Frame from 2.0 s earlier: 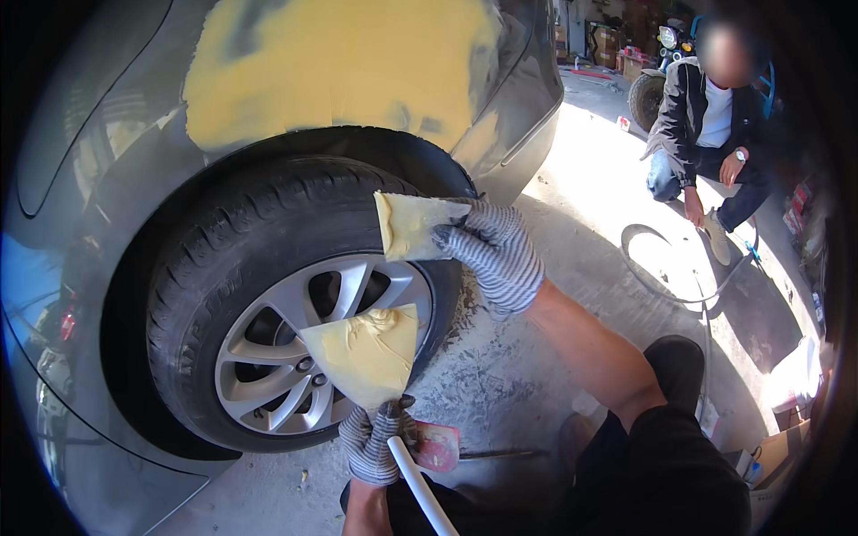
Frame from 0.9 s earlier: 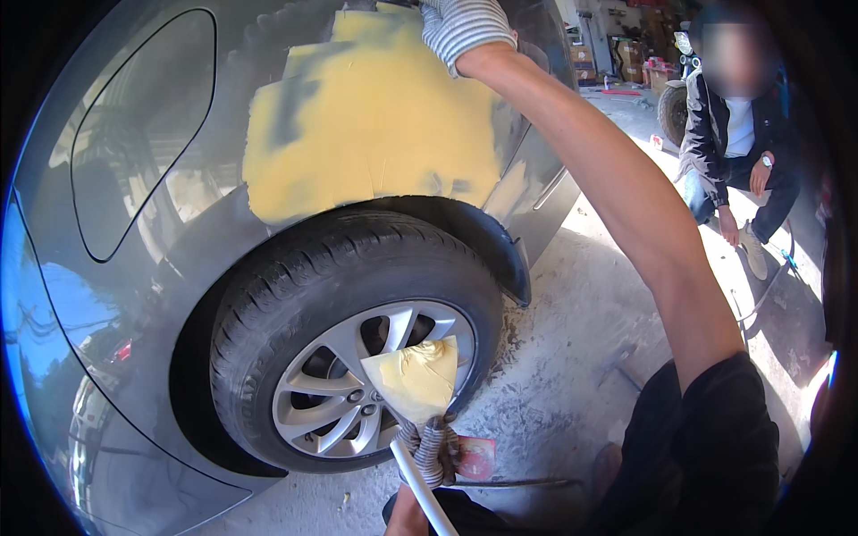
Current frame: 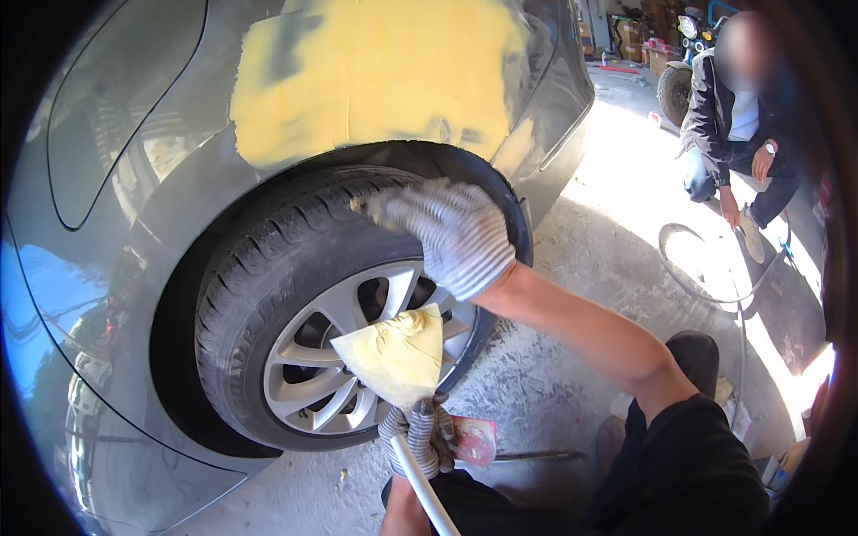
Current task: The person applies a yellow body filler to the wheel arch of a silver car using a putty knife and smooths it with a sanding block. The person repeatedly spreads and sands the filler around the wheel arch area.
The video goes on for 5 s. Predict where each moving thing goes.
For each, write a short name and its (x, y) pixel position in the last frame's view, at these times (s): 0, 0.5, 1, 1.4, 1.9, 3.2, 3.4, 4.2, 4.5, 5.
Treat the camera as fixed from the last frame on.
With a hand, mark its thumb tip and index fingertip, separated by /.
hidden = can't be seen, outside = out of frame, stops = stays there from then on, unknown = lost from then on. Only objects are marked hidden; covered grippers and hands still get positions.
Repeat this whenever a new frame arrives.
triangular putty knife with yellow filler: (395, 356) (425, 351) (427, 349) (401, 355) (409, 353) (419, 352) (416, 355) (421, 348) (399, 360) (380, 364)
rectangular metal filler scraper: (375, 205) (465, 271) (476, 288) (463, 312) hidden (433, 252) (452, 287) outside (231, 90) (357, 233)
red plastic spreader: (473, 441) (481, 448) (483, 453) (475, 455) (476, 446) (476, 456) (477, 458) (490, 446) (474, 451) (465, 453)
left hand: (426, 403)/(437, 396) (442, 399)/(454, 398) (441, 401)/(456, 405) (425, 407)/(443, 400) (431, 400)/(444, 395) (435, 407)/(456, 403) (434, 411)/(456, 405) (445, 398)/(463, 395) (425, 409)/(444, 403) (407, 411)/(426, 403)
right hand: (424, 230)/(400, 202) (483, 275)/(465, 260) (489, 296)/(470, 277) (501, 295)/(475, 297) outside (457, 263)/(441, 250) (475, 292)/(452, 279) outside (310, 85)/(258, 81) (406, 237)/(383, 219)

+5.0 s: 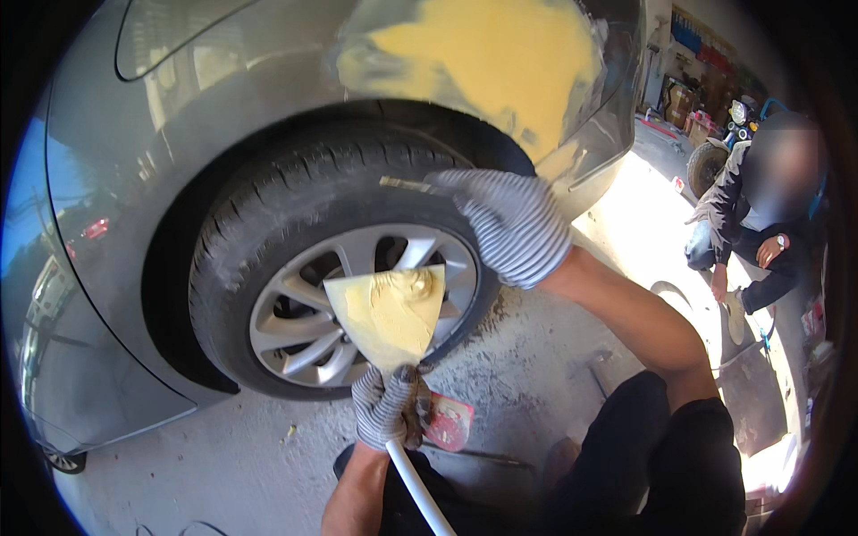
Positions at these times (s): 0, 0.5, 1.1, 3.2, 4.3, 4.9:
triangular putty knife with yellow filler: (389, 316) (447, 321) (444, 303) (525, 311) (479, 307) hidden
rectangular metal filler scraper: (416, 185) (506, 280) (536, 274) (568, 279) (517, 321) (575, 280)
red plastic spreader: (448, 422) (473, 429) (489, 410) (514, 422) (508, 362) hidden
left hand: (405, 367)/(420, 367) (450, 373)/(460, 380) (456, 351)/(462, 357) (513, 358)/(518, 366) (491, 351)/(492, 325) (492, 344)/(495, 321)
right hand: (458, 204)/(443, 181) (529, 289)/(512, 275) (556, 265)/(543, 261) (581, 268)/(571, 268) (539, 303)/(526, 309) (592, 269)/(577, 265)

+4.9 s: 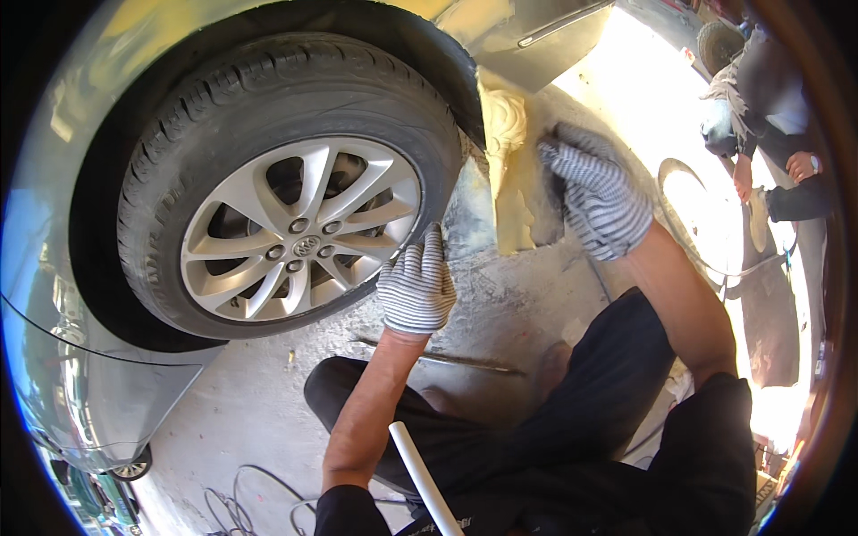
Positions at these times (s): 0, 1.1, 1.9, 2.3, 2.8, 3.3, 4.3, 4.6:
triangular putty knife with yellow filler: hidden (438, 210) (542, 287) (446, 211) (446, 211) (462, 209) (405, 191) (393, 193)
rectangular metal filler scraper: (523, 167) (537, 132) (508, 181) (535, 225) (518, 183) (537, 140) (473, 175) (450, 194)
red plastic spreader: hidden (455, 342) (462, 393) (435, 358) (448, 350) (464, 345) (468, 305) (459, 293)
left hand: (435, 252)/(432, 225) (422, 253)/(447, 270) (490, 307)/(493, 331) (420, 261)/(442, 277) (419, 254)/(444, 281) (440, 254)/(462, 272) (421, 242)/(439, 259) (405, 243)/(424, 246)
right hand: (546, 152)/(526, 145) (565, 145)/(557, 153) (514, 167)/(496, 155) (537, 194)/(532, 186) (549, 203)/(539, 186) (567, 166)/(561, 146) (482, 177)/(477, 181) (454, 206)/(453, 214)

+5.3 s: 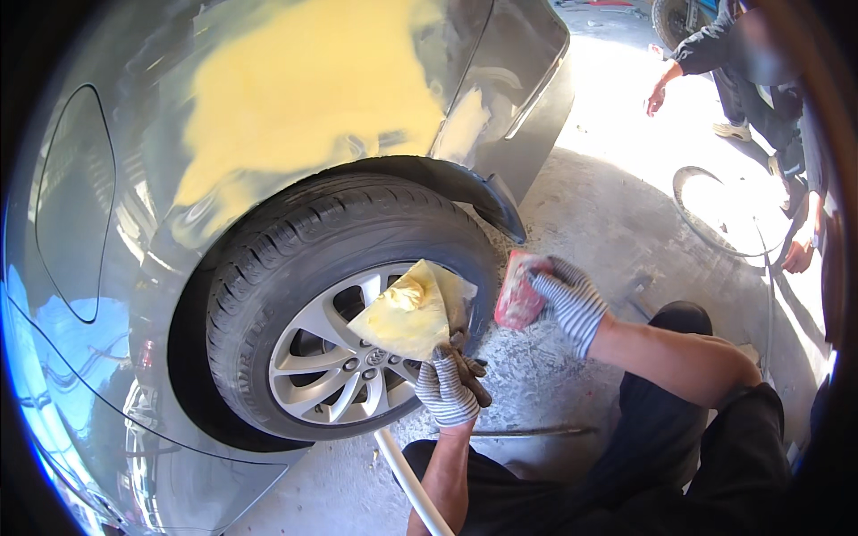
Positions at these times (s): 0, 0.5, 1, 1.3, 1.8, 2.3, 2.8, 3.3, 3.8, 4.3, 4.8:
triangular putty knife with yellow filler: (408, 316) (442, 305) (464, 312) (460, 316) (436, 312) (474, 385) (407, 498) (413, 516) (390, 532) (382, 534) outside
rectangular metal filler scraper: (456, 295) (497, 301) (523, 334) (520, 341) (493, 314) (531, 392) (470, 521) outside outside outside outside
red plastic spreader: (520, 289) (542, 276) (506, 275) (499, 281) (504, 165) (470, 156) (465, 146) (451, 144) (410, 134) (345, 132) (252, 167)
left hand: (440, 348)/(457, 340) (459, 345)/(482, 348) (470, 347)/(496, 359) (470, 354)/(487, 362) (452, 348)/(475, 358) (491, 415)/(510, 431) outside outside outside outside outside
right hand: (534, 278)/(526, 269) (545, 255)/(539, 237) (534, 294)/(509, 295) (518, 304)/(499, 305) (505, 163)/(499, 152) (471, 144)/(473, 143) (462, 133)/(469, 134) (449, 130)/(454, 127) (413, 119)/(407, 125) (347, 140)/(342, 122) (258, 185)/(254, 148)

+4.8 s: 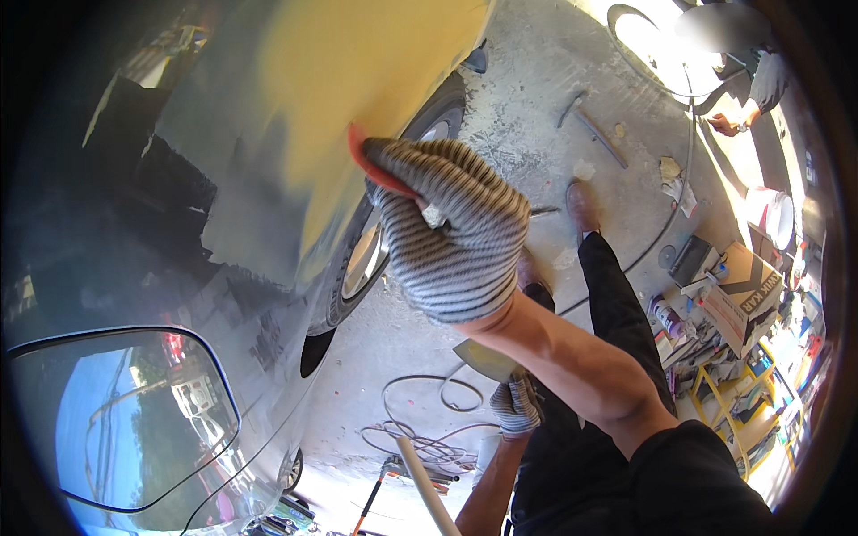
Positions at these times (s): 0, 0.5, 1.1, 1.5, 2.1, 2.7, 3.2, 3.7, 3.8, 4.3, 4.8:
triangular putty knife with yellow filler: (485, 359) (456, 328) (460, 299) (439, 306) (490, 333) (467, 337) (429, 358) (416, 367) (413, 369) (413, 373) (389, 362)
rectangular metal filler scraper: (521, 334) (498, 330) (532, 320) (507, 300) (550, 325) (522, 347) (480, 372) (466, 383) (463, 384) (460, 388) (436, 384)
red plastic spreader: (377, 163) (466, 261) (518, 265) (541, 197) (499, 46) (496, 36) (477, 48) (437, 97) (425, 115) (329, 206) (392, 318)
left hand: (518, 376)/(528, 376) (488, 358)/(496, 355) (498, 342)/(509, 338) (473, 347)/(496, 346) (523, 368)/(535, 369) (484, 375)/(495, 379) (442, 396)/(453, 403) (429, 405)/(439, 409) (426, 405)/(436, 410) (423, 408)/(433, 412) (408, 397)/(419, 398)
right hand: (392, 180)/(378, 144) (478, 280)/(463, 257) (543, 295)/(524, 294) (560, 249)/(541, 257) (502, 34)/(495, 28) (495, 19)/(488, 15) (476, 34)/(480, 21) (440, 88)/(430, 67) (432, 108)/(416, 83) (363, 228)/(341, 203) (410, 324)/(391, 311)

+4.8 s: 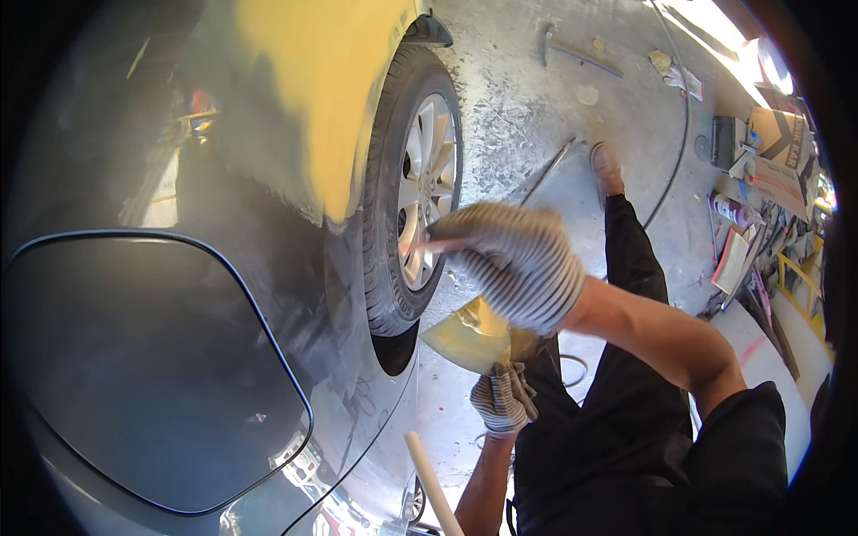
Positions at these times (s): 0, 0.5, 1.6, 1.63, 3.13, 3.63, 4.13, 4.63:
triangular putty knife with yellow filler: (469, 336) (474, 268) (493, 271) (497, 272) (516, 309) (507, 322) (503, 355) (499, 323)
rectangular metal filler scraper: (526, 343) (552, 261) (556, 268) (559, 269) (570, 308) (559, 324) stops
red plastic spreader: (436, 247) (571, 159) (462, 7) (457, 5) (407, 11) (378, 77) (319, 229) (451, 54)
left hand: (500, 366)/(512, 365) (527, 317)/(533, 318) (534, 308)/(541, 311) (537, 310)/(544, 314) (545, 345)/(556, 350) (533, 358)/(542, 362) (529, 366)/(535, 370) (529, 359)/(540, 362)
right hand: (458, 250)/(431, 237) (584, 178)/(565, 148) outside outside outside (392, 60)/(364, 46) (376, 227)/(333, 210) (455, 43)/(436, 41)

